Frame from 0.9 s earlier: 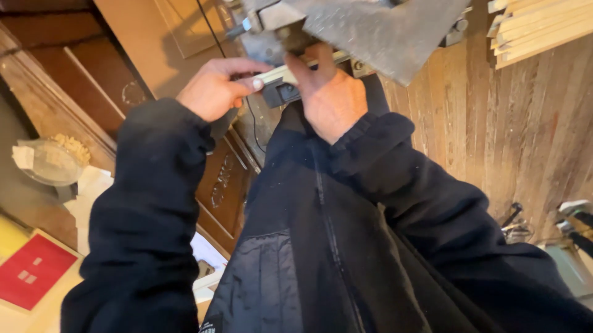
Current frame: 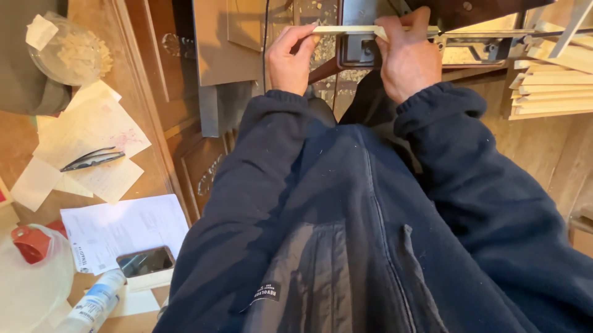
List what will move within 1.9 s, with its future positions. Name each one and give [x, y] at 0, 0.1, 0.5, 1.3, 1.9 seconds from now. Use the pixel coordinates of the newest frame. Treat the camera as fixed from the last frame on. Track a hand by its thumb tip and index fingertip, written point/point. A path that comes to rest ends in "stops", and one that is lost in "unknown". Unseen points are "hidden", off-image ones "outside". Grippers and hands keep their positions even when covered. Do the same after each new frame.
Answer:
thin pale wooden strip: [369, 31] [371, 32] [381, 29] [378, 26] [376, 26]
left hand: [314, 39]/[313, 28] [311, 37]/[311, 26] [349, 15]/[357, 4] [353, 19]/[362, 20] [356, 18]/[367, 17]
right hand: [384, 42]/[380, 27] [380, 41]/[380, 24] [376, 38]/[378, 18] [383, 41]/[378, 9] [383, 40]/[379, 12]

